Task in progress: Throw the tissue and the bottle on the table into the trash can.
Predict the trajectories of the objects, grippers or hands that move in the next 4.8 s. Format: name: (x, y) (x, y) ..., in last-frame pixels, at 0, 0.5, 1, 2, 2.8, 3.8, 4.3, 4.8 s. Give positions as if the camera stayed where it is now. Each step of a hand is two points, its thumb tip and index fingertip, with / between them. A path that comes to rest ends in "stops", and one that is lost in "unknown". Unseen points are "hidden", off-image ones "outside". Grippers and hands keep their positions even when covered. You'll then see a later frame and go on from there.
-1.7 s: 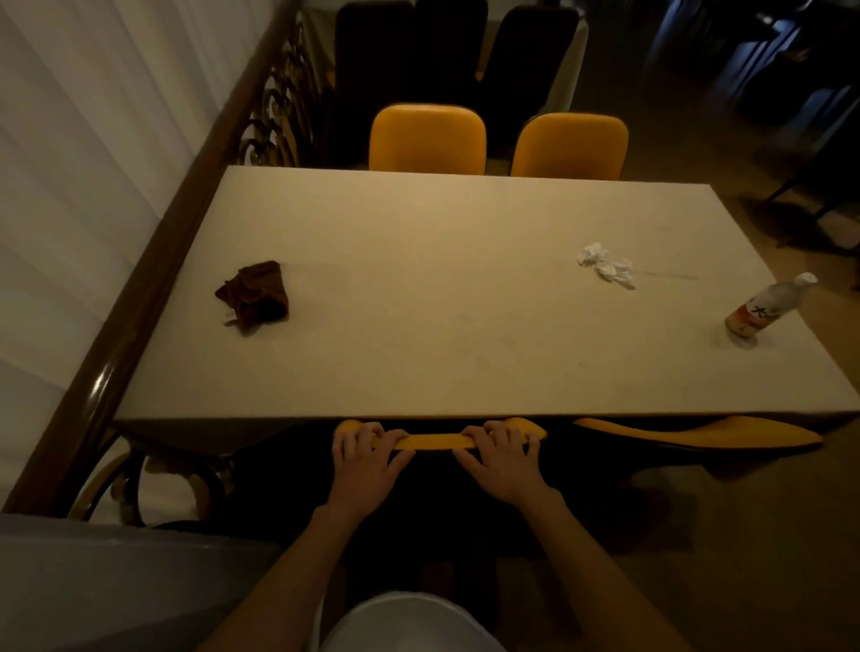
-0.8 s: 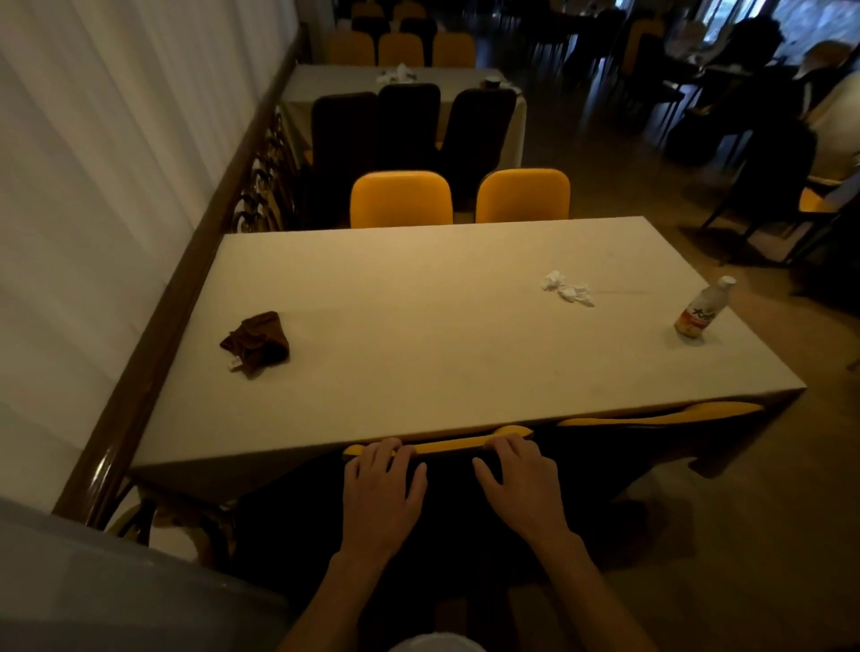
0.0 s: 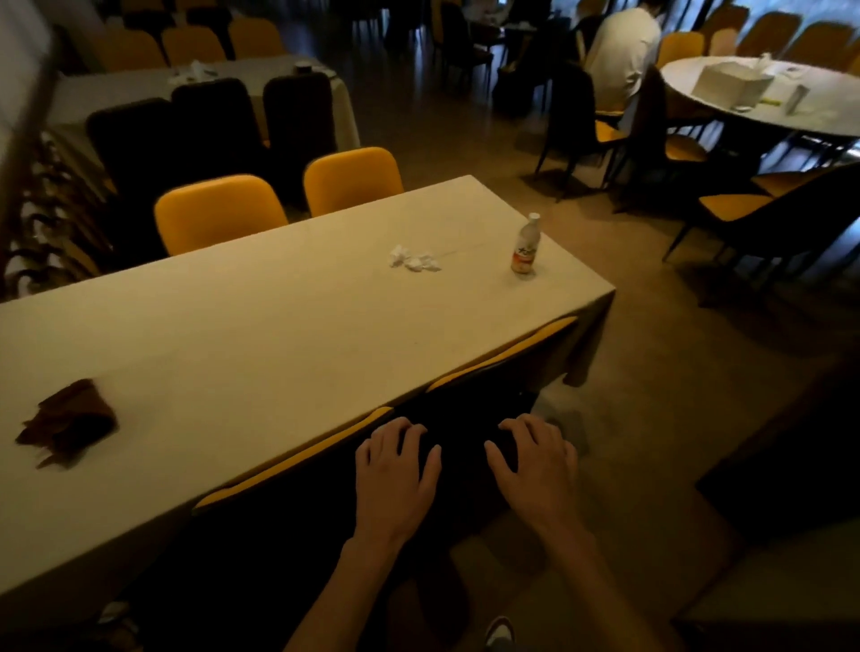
left hand: (433, 449)/(421, 433) (589, 417)/(567, 403) (647, 354)/(627, 346) (665, 254)/(656, 255) (625, 206)/(613, 207) (548, 190)/(536, 196) (508, 197)/(500, 207) (477, 242)/(467, 254)
right hand: (492, 443)/(501, 429) (645, 422)/(653, 412) (698, 361)/(704, 353) (701, 245)/(697, 239) (648, 178)/(633, 181) (544, 165)/(528, 170) (497, 177)/(485, 185) (463, 221)/(453, 226)

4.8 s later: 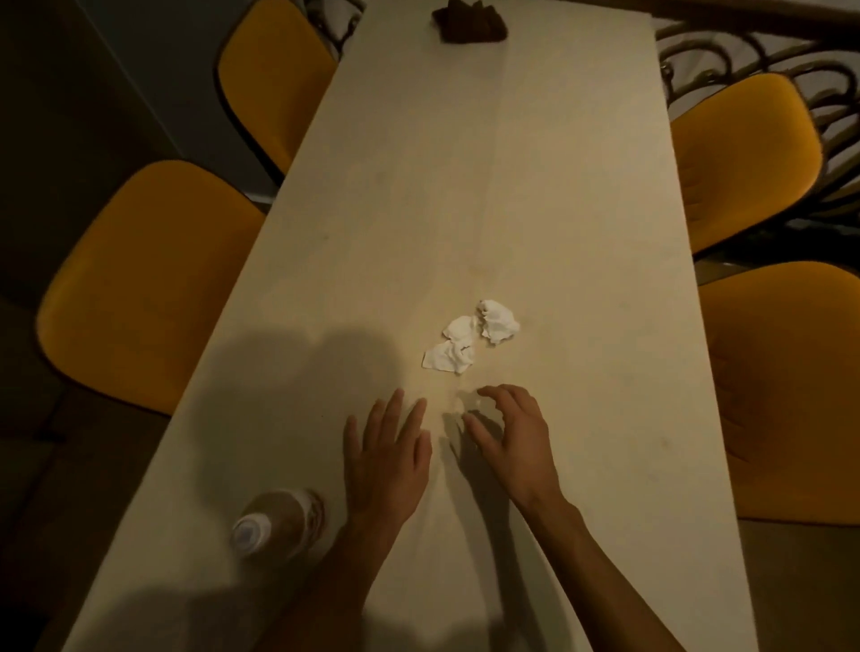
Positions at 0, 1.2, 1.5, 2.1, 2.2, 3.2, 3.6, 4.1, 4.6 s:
crumpled white tissues: (470, 336) (484, 325) (482, 317) (501, 327) (497, 331) (554, 451) (555, 493) (559, 507) (465, 523)
left hand: (424, 439)/(418, 407) (423, 442)/(414, 402) (421, 439)/(414, 401) (419, 439)/(417, 402) (420, 437)/(417, 401) (473, 456)/(482, 453) (571, 468)/(603, 472) (601, 518)/(632, 513) (483, 524)/(512, 503)
right hand: (467, 415)/(475, 394) (448, 360)/(432, 331) (460, 342)/(451, 334) (501, 334)/(493, 307) (497, 331)/(490, 314) (554, 468)/(578, 459) (562, 530)/(568, 493) (587, 574)/(650, 487) (659, 579)/(685, 522)

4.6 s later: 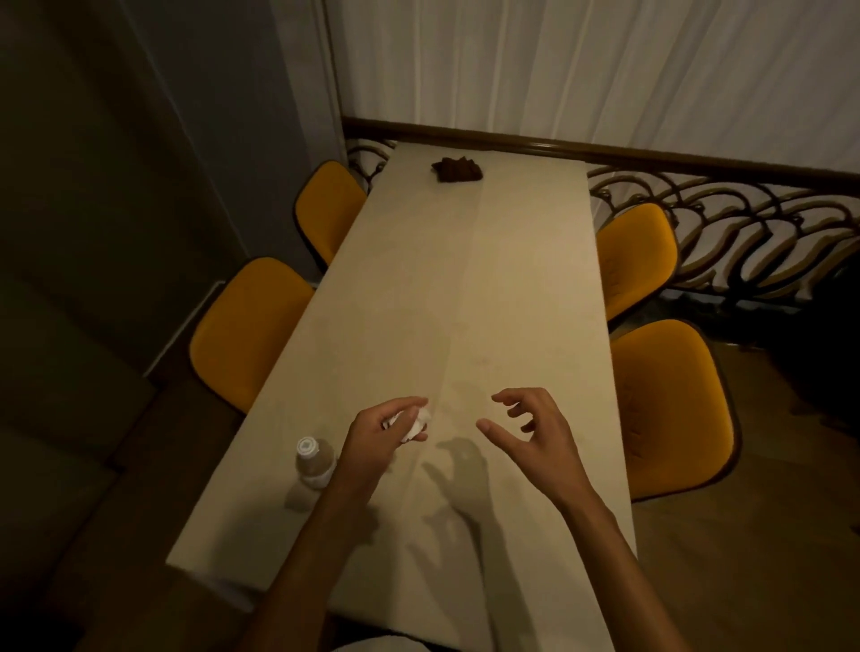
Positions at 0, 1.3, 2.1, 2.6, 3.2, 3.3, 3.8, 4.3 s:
crumpled white tissues: (410, 425) (186, 457) (217, 449) (247, 388) (322, 417) (335, 445) outside outside
plastic bottle with white cap: (316, 462) (316, 462) (318, 456) (342, 390) (425, 495) (425, 555) outside hidden
left hand: (414, 412)/(427, 404) (192, 453)/(198, 444) (224, 447)/(228, 439) (256, 385)/(260, 378) (325, 427)/(335, 416) (341, 458)/(343, 445) outside outside
right hand: (481, 423)/(493, 401) (287, 482)/(330, 424) (292, 464)/(307, 432) (310, 393)/(346, 357) (389, 488)/(454, 472) (386, 547)/(462, 540) outside unknown

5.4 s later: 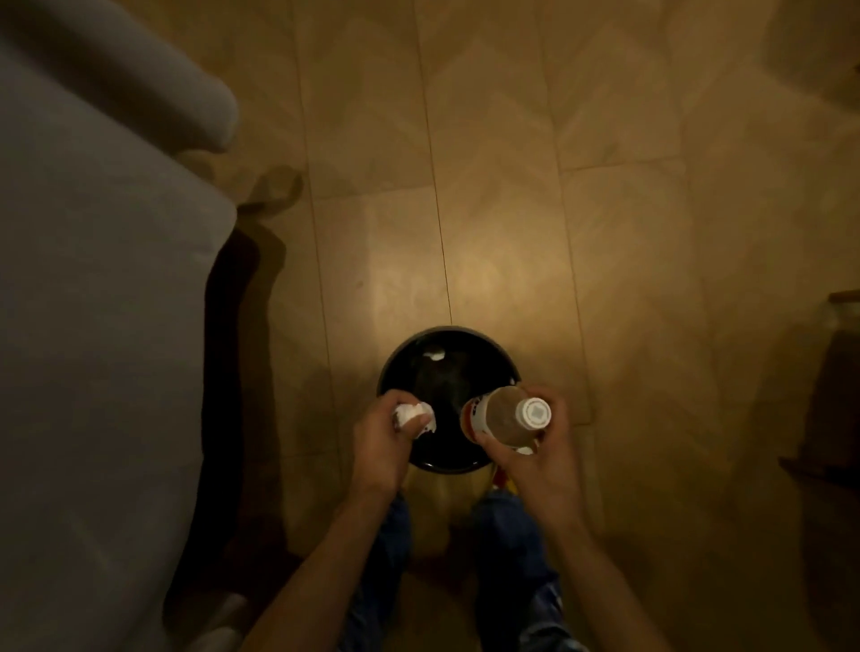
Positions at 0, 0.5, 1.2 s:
crumpled white tissues: (415, 417) (424, 389) (432, 369)
plastic bottle with white cap: (503, 417) (474, 399) (444, 408)
left hand: (425, 416)/(419, 411) (434, 390)/(428, 381) (425, 393)/(419, 388)
right hand: (480, 444)/(519, 396) (454, 419)/(487, 379) (472, 406)/(500, 370)

